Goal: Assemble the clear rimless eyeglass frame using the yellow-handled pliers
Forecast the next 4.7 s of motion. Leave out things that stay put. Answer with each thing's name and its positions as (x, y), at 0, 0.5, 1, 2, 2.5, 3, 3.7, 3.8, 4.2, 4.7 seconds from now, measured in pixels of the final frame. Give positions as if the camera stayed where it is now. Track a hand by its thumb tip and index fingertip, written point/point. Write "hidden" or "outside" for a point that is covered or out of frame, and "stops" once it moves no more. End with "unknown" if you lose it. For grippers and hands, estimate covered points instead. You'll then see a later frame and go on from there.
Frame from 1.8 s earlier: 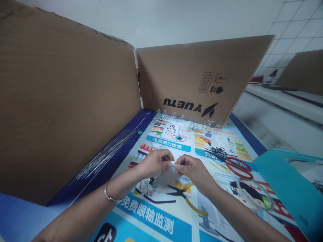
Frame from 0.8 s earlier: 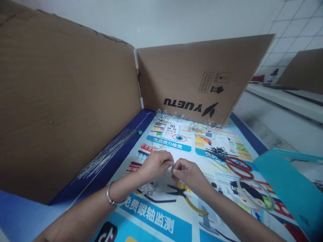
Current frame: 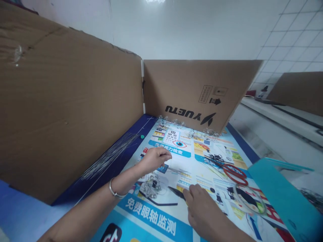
yellow-handled pliers: (184, 196) (182, 184) (182, 171) (182, 175) (181, 177) (182, 177) (180, 183) stops
clear eyeglass frame piece with thin wire: (169, 161) (168, 163) (165, 160) (167, 165) (167, 170) (168, 168) (168, 171) stops
left hand: (170, 157)/(170, 162) (169, 158)/(170, 160) (169, 151)/(165, 157) (172, 158)/(167, 163) (165, 165)/(169, 170) (169, 161)/(169, 167) (172, 162)/(171, 168) stops
right hand: (192, 207)/(182, 195) (191, 193)/(181, 181) (184, 175)/(180, 165) (189, 178)/(182, 171) (182, 182)/(179, 175) (183, 181)/(180, 175) (188, 186)/(180, 178) stops

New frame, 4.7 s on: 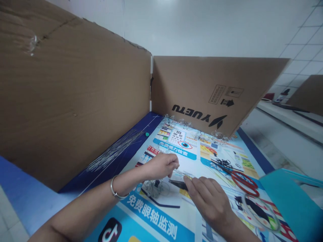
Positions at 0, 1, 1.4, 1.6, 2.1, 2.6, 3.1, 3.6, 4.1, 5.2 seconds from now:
yellow-handled pliers: (185, 186) (185, 188) (185, 189) (189, 185) (187, 182) (190, 179) (184, 179) (181, 179) stops
clear eyeglass frame piece with thin wire: (172, 173) (179, 173) (179, 174) (174, 170) (175, 173) (174, 171) (173, 171) (172, 168) (148, 169) (150, 178)
left hand: (178, 164)/(176, 172) (174, 168)/(177, 172) (174, 170)/(175, 174) (173, 164)/(174, 168) (178, 168)/(179, 174) (175, 166)/(176, 172) (174, 169)/(176, 173) (174, 167)/(175, 168) (145, 168)/(144, 173) (149, 181)/(145, 185)
right hand: (193, 190)/(184, 181) (185, 191)/(183, 184) (182, 191)/(180, 187) (186, 188)/(184, 188) (181, 184)/(184, 190) (188, 182)/(185, 186) (180, 182)/(184, 187) (177, 181)/(177, 186) (176, 178)/(174, 179) (175, 181)/(173, 180)

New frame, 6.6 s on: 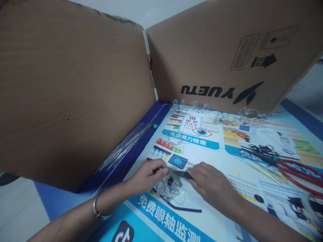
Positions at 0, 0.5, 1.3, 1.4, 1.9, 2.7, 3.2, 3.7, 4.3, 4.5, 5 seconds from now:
yellow-handled pliers: (188, 175) (188, 176) (187, 178) (187, 178) (186, 181) (185, 183) (187, 179) (188, 179) (190, 187) (187, 183) (186, 181)
clear eyeglass frame piece with thin wire: (169, 171) (169, 172) (168, 172) (168, 172) (168, 173) (168, 173) (169, 173) (177, 176) (172, 174) stops
left hand: (167, 170)/(168, 174) (168, 173)/(168, 173) (166, 171)/(167, 174) (166, 171)/(167, 174) (166, 171)/(168, 174) (166, 172)/(167, 175) (167, 174)/(172, 171) (176, 174)/(177, 178) (172, 171)/(172, 175) stops
right hand: (189, 179)/(186, 173) (191, 179)/(188, 174) (191, 181)/(187, 174) (192, 181)/(188, 174) (195, 183)/(186, 176) (194, 184)/(185, 178) (189, 181)/(186, 177) (189, 182)/(186, 178) (193, 189)/(189, 183) (190, 185)/(186, 181) (190, 183)/(186, 178)

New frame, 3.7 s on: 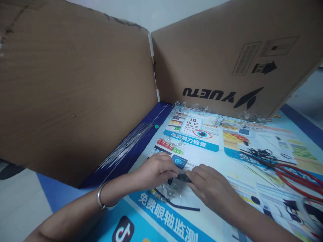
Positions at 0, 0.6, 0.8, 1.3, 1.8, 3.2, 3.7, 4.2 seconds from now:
yellow-handled pliers: (188, 179) (189, 186) (186, 182) (186, 180) (186, 182) stops
left hand: (176, 173)/(177, 177) (173, 170)/(173, 174) (172, 171)/(172, 176) (171, 171)/(172, 175) (171, 172)/(171, 175) (172, 175)/(171, 180) (171, 177)/(171, 182) (169, 176)/(171, 183)
right hand: (189, 181)/(186, 177) (193, 188)/(188, 183) (190, 184)/(185, 180) stops

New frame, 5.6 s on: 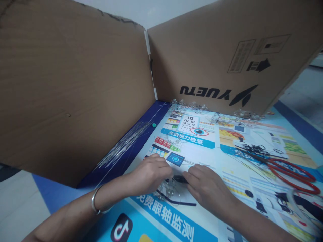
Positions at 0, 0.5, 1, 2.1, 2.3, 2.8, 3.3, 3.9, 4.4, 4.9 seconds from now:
yellow-handled pliers: (184, 179) (184, 180) (184, 180) (182, 188) (184, 186) (183, 186) (184, 188) stops
left hand: (164, 173)/(168, 180) (165, 174)/(168, 181) (168, 177)/(174, 185) (168, 172)/(167, 176) (167, 171)/(168, 174) (168, 172)/(168, 175) (166, 174)/(163, 179) (168, 179)/(170, 181) (168, 178)/(168, 180) (162, 182)/(169, 181)
right hand: (188, 180)/(183, 178) (188, 180)/(183, 179) (187, 180)/(185, 182) (184, 192)/(186, 192) (184, 190)/(185, 190) (186, 190)/(187, 192) (190, 191)/(188, 193) (198, 192)/(193, 196) stops

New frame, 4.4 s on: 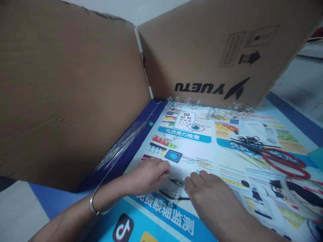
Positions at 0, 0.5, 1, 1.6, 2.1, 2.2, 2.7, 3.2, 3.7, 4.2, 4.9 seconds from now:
yellow-handled pliers: (184, 184) (183, 184) (183, 184) (183, 183) (184, 182) (184, 183) (185, 182) (186, 182) (199, 176) (207, 174) (207, 174)
clear eyeglass frame piece with thin wire: (168, 176) (166, 176) (165, 176) (166, 175) (166, 174) (166, 175) (165, 173) (165, 173) (165, 175) (174, 180) (175, 183)
left hand: (166, 175)/(166, 177) (161, 180)/(167, 178) (160, 179)/(166, 178) (162, 179)/(166, 176) (164, 177)/(168, 177) (164, 178)/(168, 176) (165, 176)/(167, 173) (165, 176)/(167, 173) (166, 177)/(168, 176) (168, 180)/(170, 179) (169, 183)/(171, 182)
right hand: (197, 188)/(192, 191) (197, 189)/(190, 191) (198, 188)/(190, 190) (199, 190)/(191, 190) (200, 191)/(191, 190) (201, 192)/(191, 191) (202, 195)/(192, 192) (196, 186)/(191, 185) (199, 180)/(196, 174) (179, 186)/(179, 183) (179, 188)/(178, 186)

